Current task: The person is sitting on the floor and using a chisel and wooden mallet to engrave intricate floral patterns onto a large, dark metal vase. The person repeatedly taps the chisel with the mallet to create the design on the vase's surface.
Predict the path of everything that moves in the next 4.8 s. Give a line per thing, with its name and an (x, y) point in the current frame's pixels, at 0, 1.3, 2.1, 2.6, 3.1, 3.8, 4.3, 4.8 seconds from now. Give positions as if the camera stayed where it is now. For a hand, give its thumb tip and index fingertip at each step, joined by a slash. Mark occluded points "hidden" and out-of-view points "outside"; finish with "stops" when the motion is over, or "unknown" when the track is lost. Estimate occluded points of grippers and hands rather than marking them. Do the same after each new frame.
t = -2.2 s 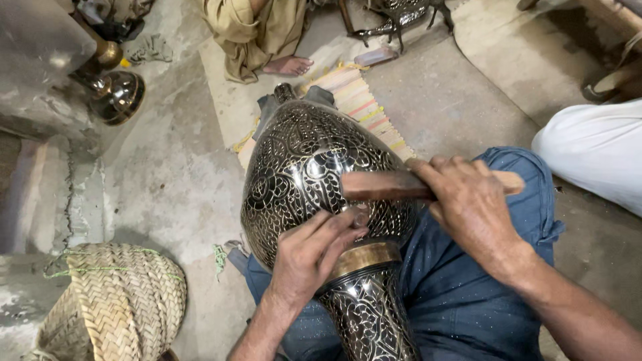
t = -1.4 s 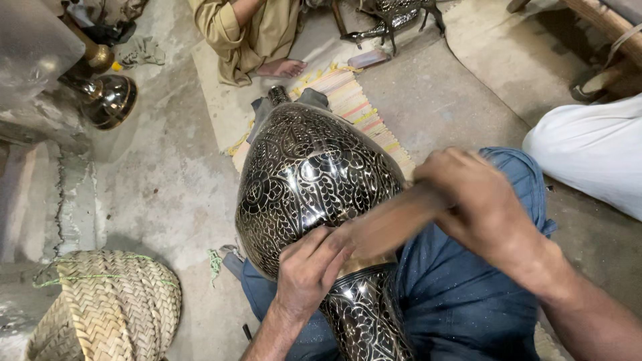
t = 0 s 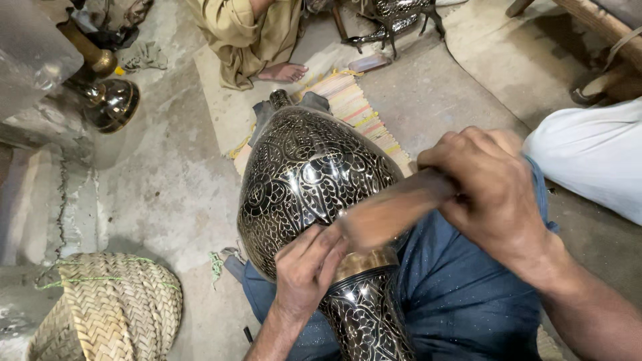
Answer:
wooden mallet stick: (426, 191) (428, 150) (418, 169) (412, 171) (403, 179) (403, 173) (399, 161) (401, 171)
left hand: (343, 242)/(340, 229) (344, 234)/(339, 216) (340, 236)/(335, 215) (334, 230)/(330, 219) (335, 228)/(331, 208) (329, 218)/(326, 217) (336, 225)/(330, 202) (335, 222)/(332, 202)
right hand: (437, 181)/(427, 156) (408, 169)/(407, 132) (404, 198)/(404, 159) (412, 167)/(402, 145) (408, 176)/(403, 157) (407, 176)/(403, 153) (408, 174)/(405, 144) (407, 178)/(400, 152)

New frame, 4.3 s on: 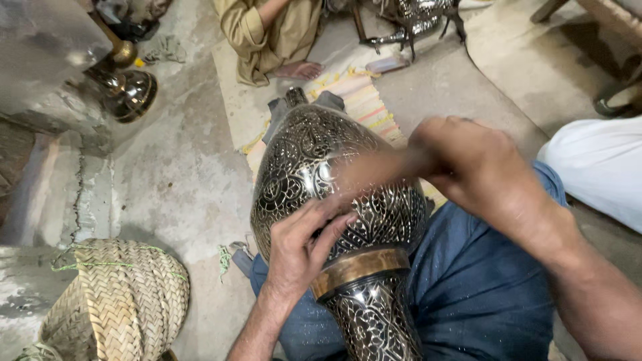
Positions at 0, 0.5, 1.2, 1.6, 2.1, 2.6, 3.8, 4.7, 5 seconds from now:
wooden mallet stick: (416, 160) (417, 171) (422, 162) (418, 164) (418, 127) (408, 144) (401, 163) (396, 129) (398, 112)
left hand: (348, 222)/(344, 198) (347, 218)/(346, 198) (351, 213)/(347, 193) (348, 216)/(345, 192) (347, 213)/(345, 186) (345, 212)/(340, 182) (345, 211)/(344, 186) (341, 207)/(336, 183) (338, 205)/(332, 178)
right hand: (424, 173)/(423, 143) (423, 178)/(417, 150) (434, 164)/(436, 148) (435, 177)/(432, 150) (400, 148)/(412, 131) (405, 149)/(407, 129) (407, 178)/(396, 150) (404, 129)/(404, 114) (397, 135)/(406, 126)

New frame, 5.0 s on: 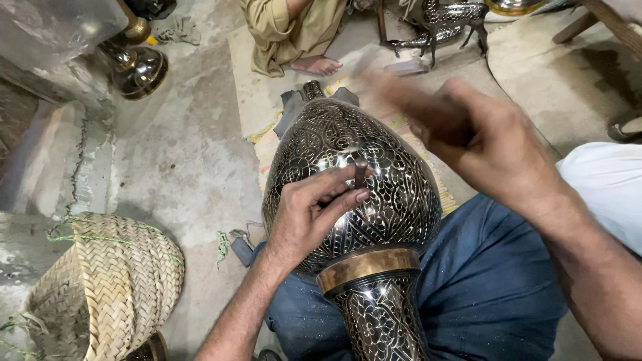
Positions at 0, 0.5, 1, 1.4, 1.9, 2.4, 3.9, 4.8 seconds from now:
wooden mallet stick: (433, 113) (439, 108) (431, 131) (432, 91) (413, 126) (422, 121) (410, 135) (447, 158)
small metal chisel: (360, 178) (361, 173) (351, 169) (353, 168) (352, 168) (344, 164) (254, 235) (273, 226)
left hand: (361, 199)/(358, 171) (362, 197)/(359, 170) (356, 190)/(355, 165) (355, 191)/(356, 165) (354, 191)/(351, 159) (351, 181)/(351, 157) (263, 237)/(251, 220) (284, 230)/(286, 224)
right hand: (429, 136)/(440, 128) (419, 150)/(422, 111) (428, 136)/(434, 125) (410, 126)/(415, 96) (427, 142)/(427, 124) (422, 127)/(427, 114) (409, 152)/(407, 129) (438, 154)/(431, 160)

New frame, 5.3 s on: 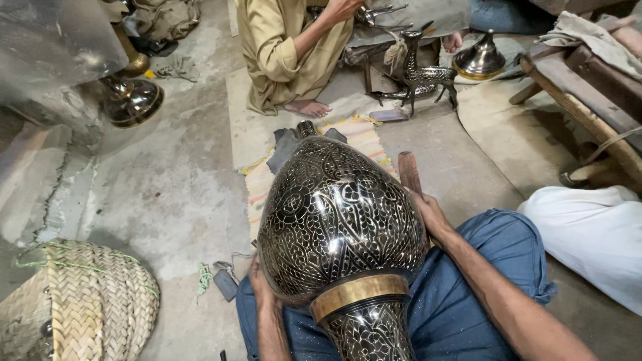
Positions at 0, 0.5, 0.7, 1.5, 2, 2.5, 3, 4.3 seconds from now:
small metal chisel: (255, 246) (253, 237) (239, 269) hidden hidden (237, 285) (301, 262) hidden
gray rectangular sharpening stone: (226, 285) (226, 285) (226, 285) (226, 285) (215, 288) (254, 248) (325, 230) (348, 222)
left hand: (262, 255)/(266, 245) (258, 239)/(263, 241) (244, 271)/(237, 273) (222, 312)/(219, 307) (234, 289)/(210, 299) (270, 284)/(244, 274) (336, 260)/(298, 245) (322, 250)/(324, 232)
right hand: (412, 191)/(401, 202) (408, 200)/(396, 208) (404, 203)/(396, 208) (397, 227)/(401, 222) (404, 222)/(409, 213) (376, 226)/(388, 186) (332, 272)/(334, 194) (330, 263)/(335, 192)

